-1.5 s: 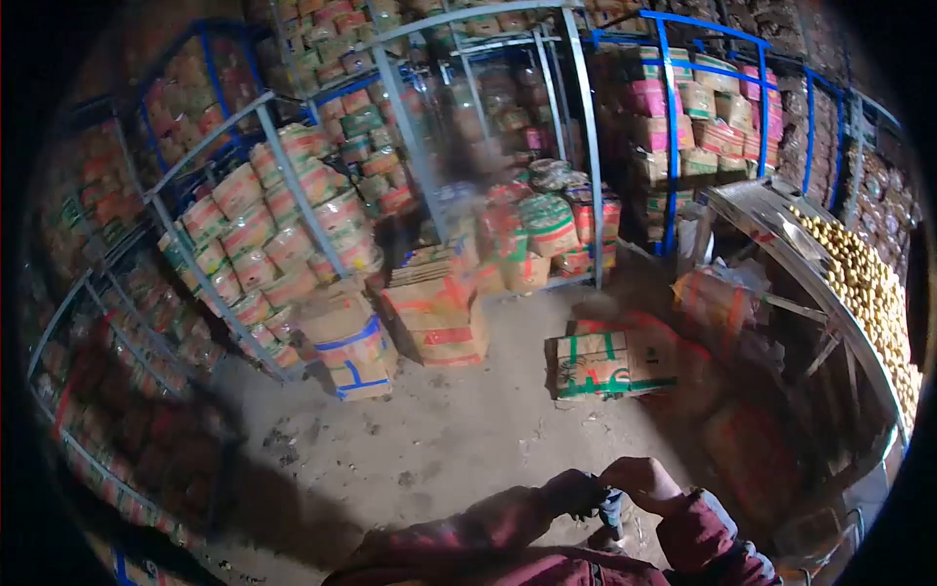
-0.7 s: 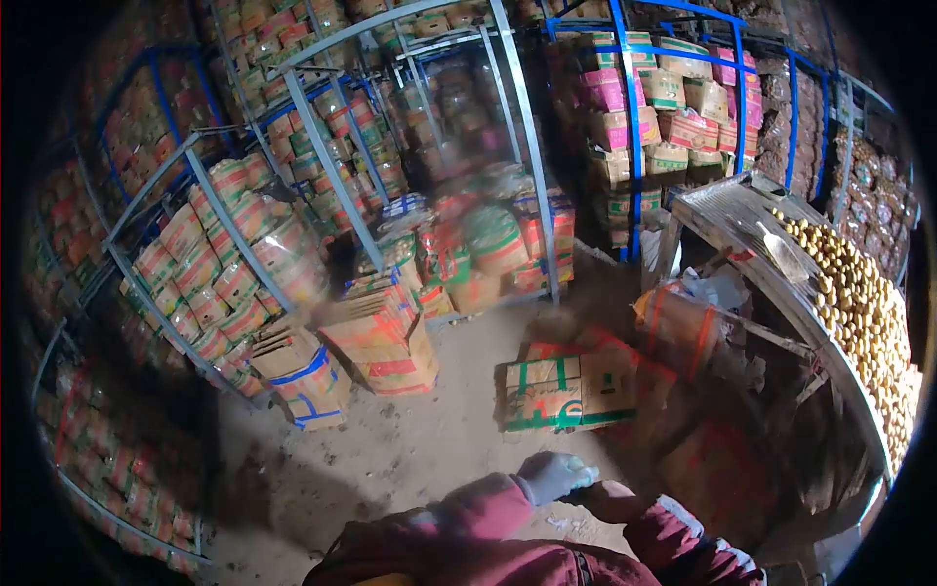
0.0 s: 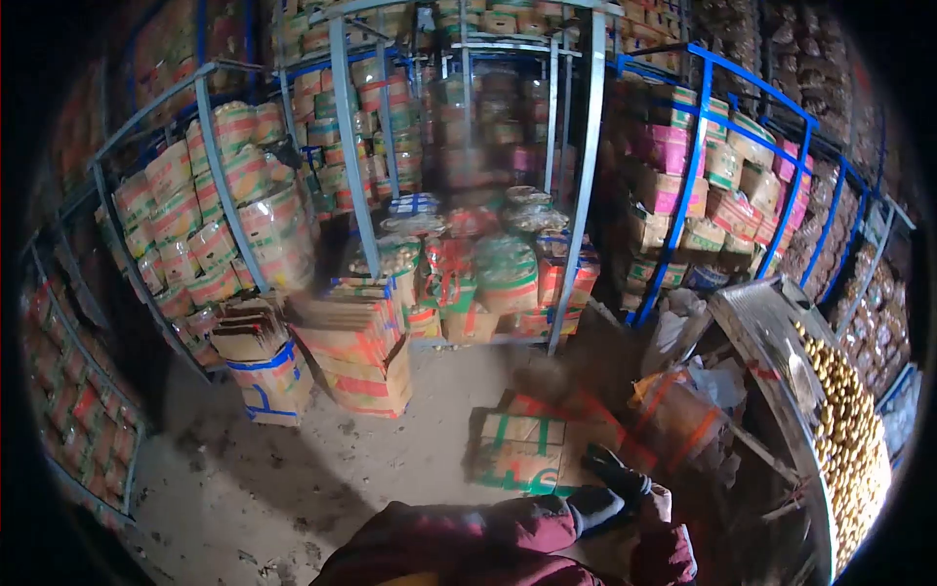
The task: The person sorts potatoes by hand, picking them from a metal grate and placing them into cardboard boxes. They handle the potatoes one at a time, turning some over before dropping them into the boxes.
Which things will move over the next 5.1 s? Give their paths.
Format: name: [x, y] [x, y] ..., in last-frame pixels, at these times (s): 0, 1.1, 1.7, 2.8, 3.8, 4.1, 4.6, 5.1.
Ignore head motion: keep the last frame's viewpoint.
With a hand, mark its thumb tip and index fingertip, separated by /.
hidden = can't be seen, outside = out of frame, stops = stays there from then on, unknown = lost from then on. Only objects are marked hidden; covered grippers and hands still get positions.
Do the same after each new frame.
left hand: [624, 509]/[625, 497] [642, 468]/[643, 456] [713, 487]/[703, 482] [760, 476]/[753, 470] [818, 490]/[805, 501] [834, 518]/[826, 525] unknown
right hand: [634, 485]/[628, 484] [619, 403]/[615, 380] [721, 429]/[720, 407] [769, 432]/[780, 417] [808, 495]/[810, 486] [822, 528]/[833, 515] unknown

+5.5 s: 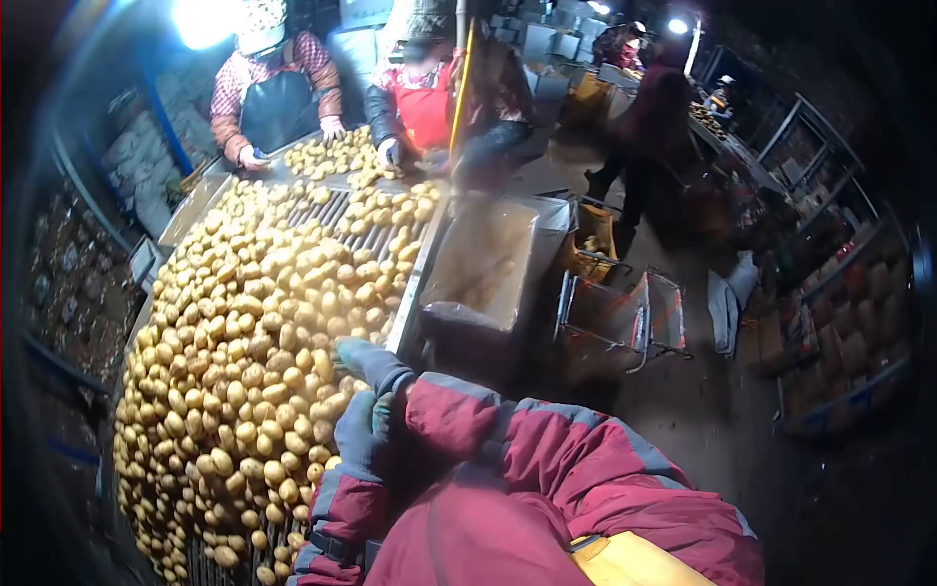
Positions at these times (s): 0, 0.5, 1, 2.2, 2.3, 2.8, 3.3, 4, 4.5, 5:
left hand: [387, 399]/[376, 406] [369, 390]/[356, 396] [349, 326]/[348, 342] [296, 298]/[293, 299] [291, 296]/[293, 298] [287, 312]/[290, 309] [287, 322]/[289, 321] [322, 351]/[325, 351] [286, 289]/[282, 283] [284, 306]/[285, 302]
right hand: [338, 347]/[331, 354] [304, 317]/[312, 300] [302, 324]/[297, 318] [294, 336]/[275, 328] [290, 337]/[272, 327] [258, 337]/[240, 320] [251, 363]/[243, 360] [255, 276]/[244, 308] [282, 251]/[278, 259] [254, 247]/[250, 238]

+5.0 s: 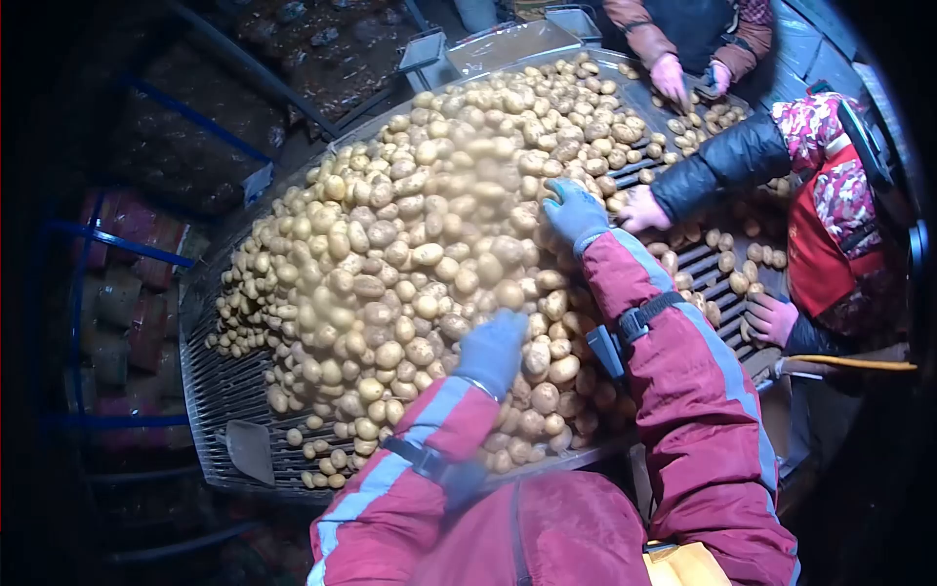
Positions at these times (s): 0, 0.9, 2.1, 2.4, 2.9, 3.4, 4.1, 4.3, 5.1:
blemished round potato: hidden [537, 357] outside hidden hidden hidden hidden hidden hidden
brownish potato: hidden [598, 380] outside hidden hidden hidden hidden hidden hidden
left hand: [513, 335]/[520, 329] [540, 371]/[544, 331] [646, 468]/[662, 447] [622, 452]/[629, 419] [544, 435]/[521, 372] [572, 391]/[546, 329] [624, 312]/[615, 268] [605, 316]/[607, 275] [639, 401]/[644, 374]
right hand: [545, 201]/[549, 180] [607, 341]/[580, 358] outside/[740, 581] [793, 546]/[790, 535] [695, 475]/[674, 469] [622, 442]/[605, 443] [667, 480]/[644, 478] [704, 516]/[689, 512] [789, 493]/[788, 492]

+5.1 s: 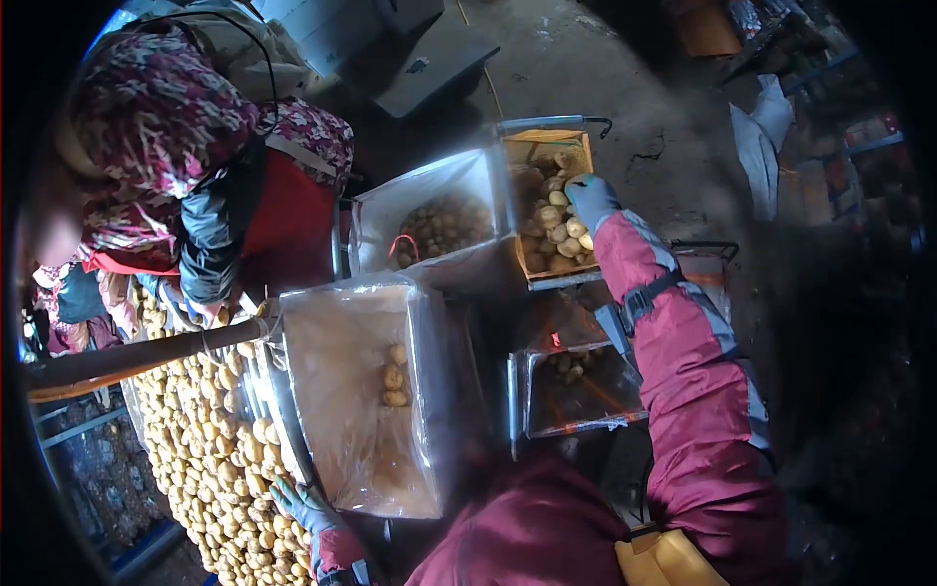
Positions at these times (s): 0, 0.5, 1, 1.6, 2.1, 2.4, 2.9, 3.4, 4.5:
right hand: [565, 186]/[567, 183] [550, 190]/[551, 179] [551, 175]/[544, 182] [541, 247]/[546, 254] [554, 160]/[565, 152] [549, 158]/[560, 150] [552, 161]/[541, 157] [535, 164]/[551, 157] [562, 203]/[559, 194]

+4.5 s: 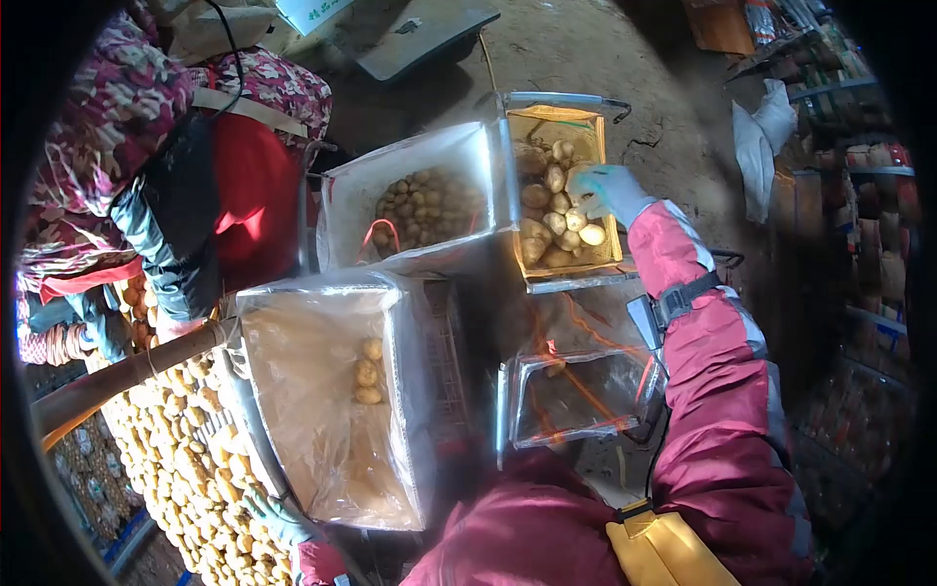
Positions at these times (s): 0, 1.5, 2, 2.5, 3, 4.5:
right hand: [573, 190]/[568, 179] [371, 546]/[377, 549] [299, 578]/[312, 577] [279, 565]/[289, 565] [260, 556]/[272, 556] [258, 556]/[264, 550]

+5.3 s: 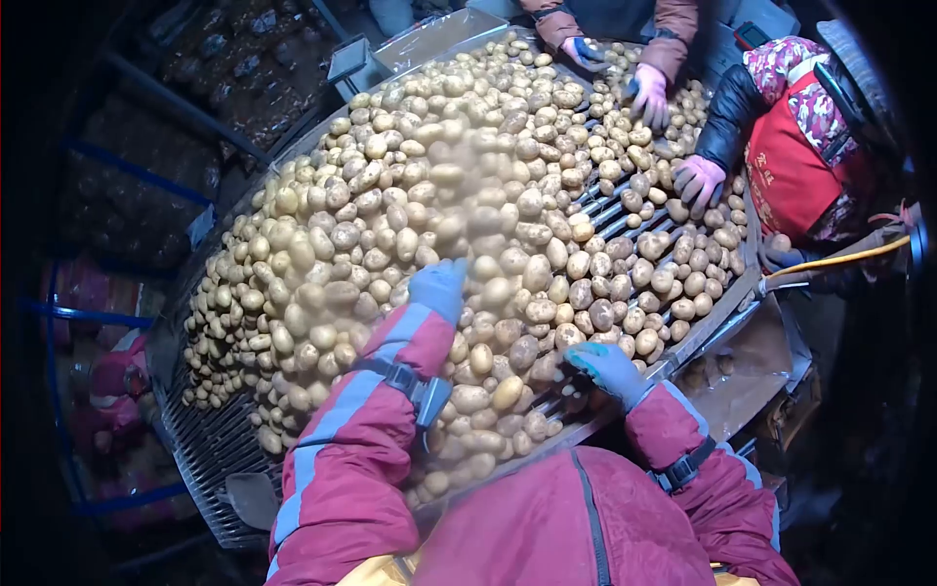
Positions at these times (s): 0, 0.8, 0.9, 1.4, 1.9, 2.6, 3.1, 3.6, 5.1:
long oval potato: hidden [630, 410] [676, 436] [754, 496] hidden hidden hidden hidden hidden
large round potato: hidden hidden hidden hidden hidden hidden hidden [496, 291] [773, 496]
left hand: [461, 288]/[460, 270] [611, 388]/[612, 368] [645, 405]/[650, 395] [602, 334]/[601, 321] [529, 350]/[501, 317] [478, 257]/[471, 251] [503, 240]/[496, 233] [479, 278]/[508, 267] [593, 355]/[591, 318]
right hand: [571, 356]/[562, 356] [637, 395]/[615, 391] [687, 422]/[661, 416] [776, 496]/[781, 487] [737, 386]/[715, 378] [607, 352]/[590, 349] [610, 370]/[591, 371] [602, 375]/[581, 378] [764, 500]/[784, 488]

